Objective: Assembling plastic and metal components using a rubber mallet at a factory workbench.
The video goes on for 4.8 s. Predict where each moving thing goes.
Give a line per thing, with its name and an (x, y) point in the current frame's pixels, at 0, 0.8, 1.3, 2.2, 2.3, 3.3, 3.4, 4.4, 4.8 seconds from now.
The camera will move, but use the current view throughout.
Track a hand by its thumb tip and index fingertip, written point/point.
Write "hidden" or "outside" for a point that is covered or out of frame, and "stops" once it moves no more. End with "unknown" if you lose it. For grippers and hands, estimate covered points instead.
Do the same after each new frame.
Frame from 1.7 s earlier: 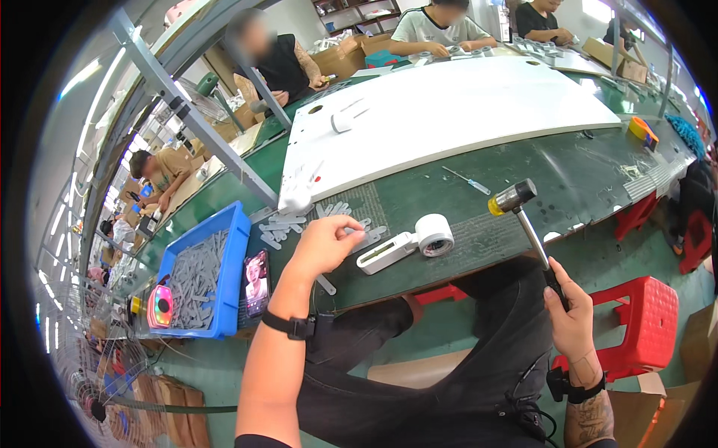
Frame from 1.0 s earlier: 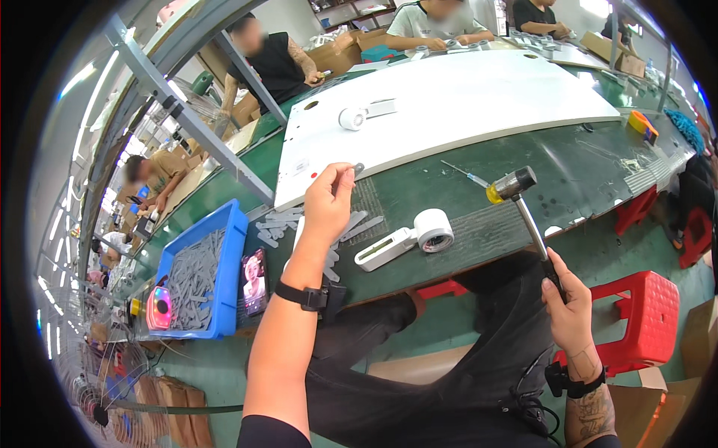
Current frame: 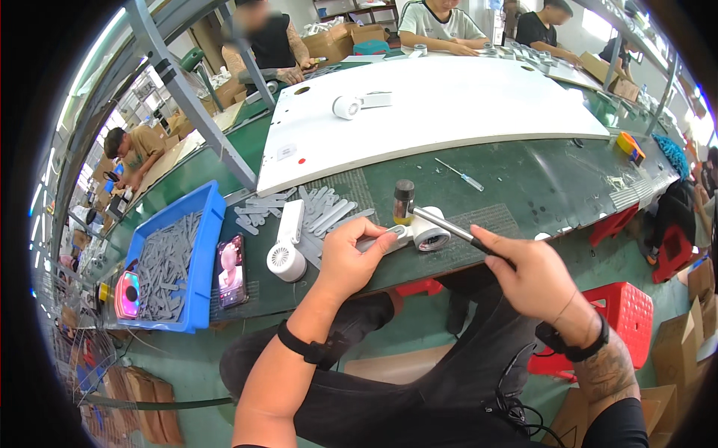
rubber mallet with yellow and black head: (445, 225) (445, 191) (428, 244) (530, 205) (528, 206) (516, 234) (520, 235) (372, 255) (365, 286)
white handheld fan: (406, 234) (405, 233) (412, 231) (421, 167) (415, 149) hidden hidden hidden hidden
white handheld fan: (288, 241) (288, 241) (288, 241) (288, 241) (288, 241) (250, 204) (272, 168) (426, 233) (425, 232)
left hand: (392, 237)/(385, 236) (379, 246)/(364, 231) (379, 256)/(364, 248) (394, 192)/(383, 191) (393, 175)/(385, 176) (243, 181)/(236, 156) (254, 162)/(252, 133) (390, 262)/(393, 250) (392, 262)/(390, 250)
right hand: (495, 264)/(478, 232) (504, 249)/(487, 205) (484, 272)/(463, 240) (545, 271)/(548, 234) (544, 273)/(547, 236) (533, 293)/(535, 261) (534, 292)/(537, 260) (430, 264)/(408, 243) (429, 264)/(411, 245)

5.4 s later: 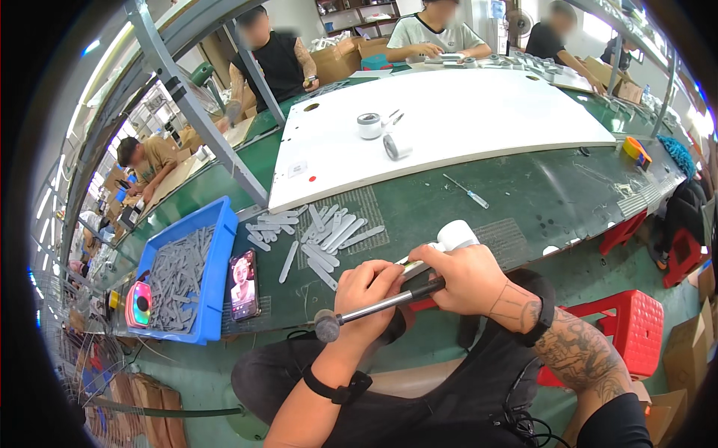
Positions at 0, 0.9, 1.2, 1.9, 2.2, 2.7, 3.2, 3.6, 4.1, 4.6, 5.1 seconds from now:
rubber mallet with yellow and black head: (376, 307) (586, 226) (586, 256) (503, 250) (484, 261) (488, 234) (480, 258) (486, 251) (493, 226) (438, 197) (421, 198)
grey handle cover strip: hidden (365, 234) (372, 237) (430, 253) (425, 258) (417, 266) (413, 267) (416, 268) (417, 265) (413, 263) (397, 247)
left hand: (400, 281)/(400, 271) (354, 236)/(350, 231) (378, 234)/(377, 230) (425, 254)/(423, 247) (424, 255)/(421, 246) (427, 263)/(418, 257) (431, 262)/(423, 257) (430, 262)/(422, 261) (430, 264)/(417, 263) (409, 278)/(398, 270) (394, 267)/(370, 271)
right hand: (436, 282)/(419, 262) (544, 283)/(543, 275) (551, 303)/(551, 298) (529, 303)/(526, 271) (517, 303)/(509, 265) (526, 280)/(514, 240) (528, 293)/(511, 257) (533, 284)/(515, 253) (543, 271)/(524, 233) (455, 244)/(462, 232) (438, 247)/(450, 228)

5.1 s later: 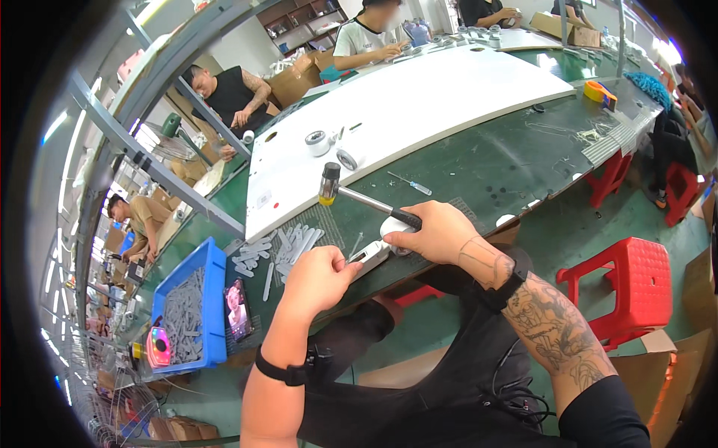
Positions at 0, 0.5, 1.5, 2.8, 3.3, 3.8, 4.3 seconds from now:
rubber mallet with yellow and black head: (367, 200) (457, 277) hidden (503, 281) (513, 294) (522, 308) (532, 323)
grey handle cover strip: (356, 249) (461, 338) hidden hidden hidden hidden hidden
left hand: (356, 267)/(336, 276) (459, 355)/(461, 355) (256, 292)/(256, 299) (242, 272)/(240, 281) (243, 301)/(240, 307) (295, 263)/(292, 261) (278, 233)/(277, 237)
right hand: (389, 241)/(404, 221) (475, 340)/(477, 333) (508, 238)/(510, 239) (512, 298)/(512, 299) (529, 304)/(528, 305) (542, 303)/(542, 307) (529, 336)/(530, 330)

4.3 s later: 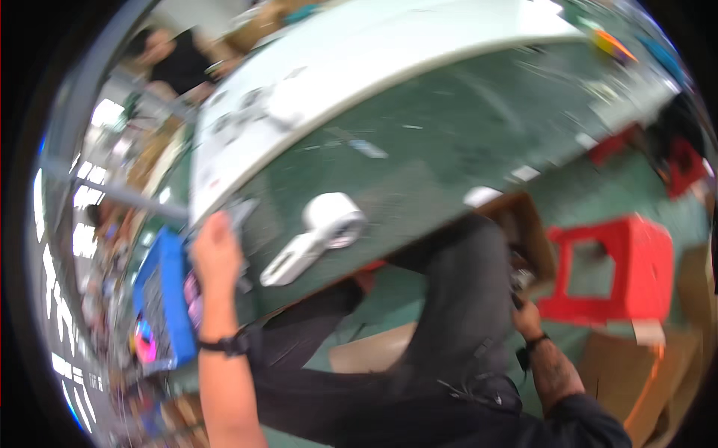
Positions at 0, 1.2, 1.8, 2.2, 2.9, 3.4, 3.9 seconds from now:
rubber mallet with yellow and black head: (517, 293) (410, 205) (390, 196) (374, 234) (373, 225) (365, 238) (345, 256)
grey handle cover strip: hidden (318, 246) (323, 246) (316, 258) (316, 257) (308, 260) (306, 263)
left hand: (220, 220)/(224, 221) (317, 254)/(320, 232) (321, 256)/(313, 252) (325, 258)/(317, 255) (326, 256)/(318, 253) (316, 265)/(301, 253) (319, 269)/(305, 261)
right hand: (513, 308)/(514, 300) (476, 280)/(461, 225) (457, 283)/(425, 229) (450, 288)/(411, 240) (454, 282)/(415, 231) (438, 287)/(399, 241) (429, 298)/(380, 257)

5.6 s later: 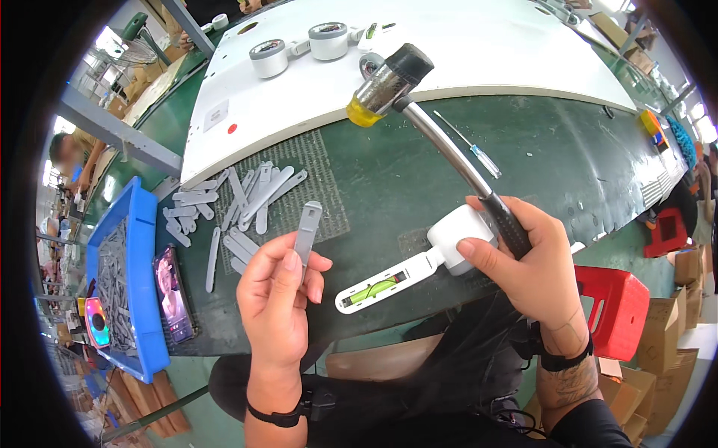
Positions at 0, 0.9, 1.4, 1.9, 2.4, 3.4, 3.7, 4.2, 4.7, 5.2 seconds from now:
rubber mallet with yellow and black head: (443, 146) (440, 149) (488, 137) (469, 148) (515, 134) (460, 75) (362, 186) (475, 139) (511, 233) (531, 215)
white handheld fan: (426, 262) (419, 264) (71, 230) hidden hidden hidden hidden hidden hidden hidden
white handheld fan: (374, 58) (374, 58) (374, 58) (374, 58) (374, 46) (380, 253) (408, 277) (398, 261) (405, 248) (403, 254)
grey handle cover strip: (305, 237) hidden hidden (223, 126) (267, 180) (367, 289) (353, 252) (283, 250) (328, 237) (375, 255)
left hand: (287, 255)/(303, 234) (382, 307)/(360, 284) (57, 265)/(67, 269) (274, 143)/(235, 150) (382, 58)/(331, 53) (376, 308)/(354, 287) (371, 288)/(347, 268) (303, 257)/(302, 242) (357, 255)/(358, 242) (377, 252)/(377, 229)
right hand: (460, 244)/(473, 216) (461, 242)/(466, 206) (494, 228)/(492, 191) (485, 247)/(482, 216) (501, 243)/(500, 218) (442, 186)/(433, 164) (420, 261)/(405, 216) (479, 219)/(476, 207) (501, 286)/(504, 279) (528, 295)/(524, 263)

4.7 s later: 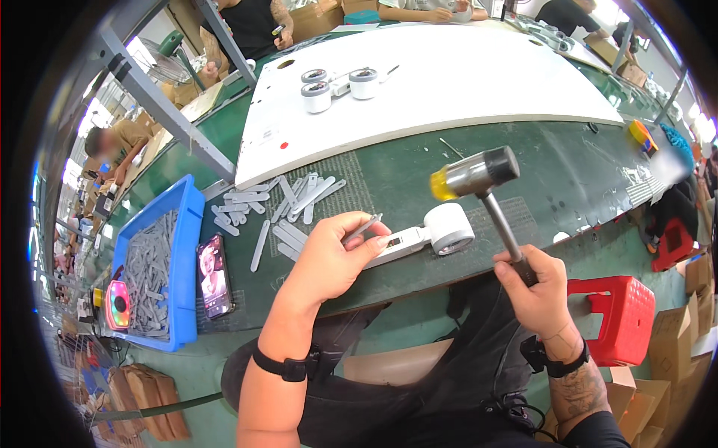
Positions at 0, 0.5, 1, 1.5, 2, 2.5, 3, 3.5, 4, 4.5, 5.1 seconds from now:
rubber mallet with yellow and black head: (500, 222) (515, 207) (505, 213) (473, 230) (479, 213) (442, 254) (432, 231) (491, 234) (571, 232) (542, 216) (536, 230)
white handheld fan: (420, 237) (418, 237) (423, 236) (422, 236) (420, 238) (419, 236) (423, 233) (422, 238) (465, 54) hidden hidden
grey handle cover strip: (361, 228) (397, 237) (402, 238) (391, 242) (390, 244) (379, 249) (396, 240) (390, 241) hidden hidden hidden
left hand: (383, 242)/(384, 234) (399, 235)/(399, 219) (398, 243)/(400, 229) (404, 245)/(399, 232) (387, 255)/(369, 237) (386, 265)/(367, 250) (387, 265)/(367, 249) (378, 259)/(367, 249) (434, 125)/(418, 113) (207, 267)/(204, 253) (213, 263)/(204, 261)
right hand: (496, 264)/(499, 260) (520, 271)/(515, 247) (527, 279)/(523, 243) (525, 280)/(508, 233) (524, 278)/(508, 229) (503, 295)/(474, 255) (487, 284)/(456, 237) (531, 294)/(520, 248) (570, 288)/(576, 252) (537, 256)/(544, 236) (533, 265)/(550, 236)

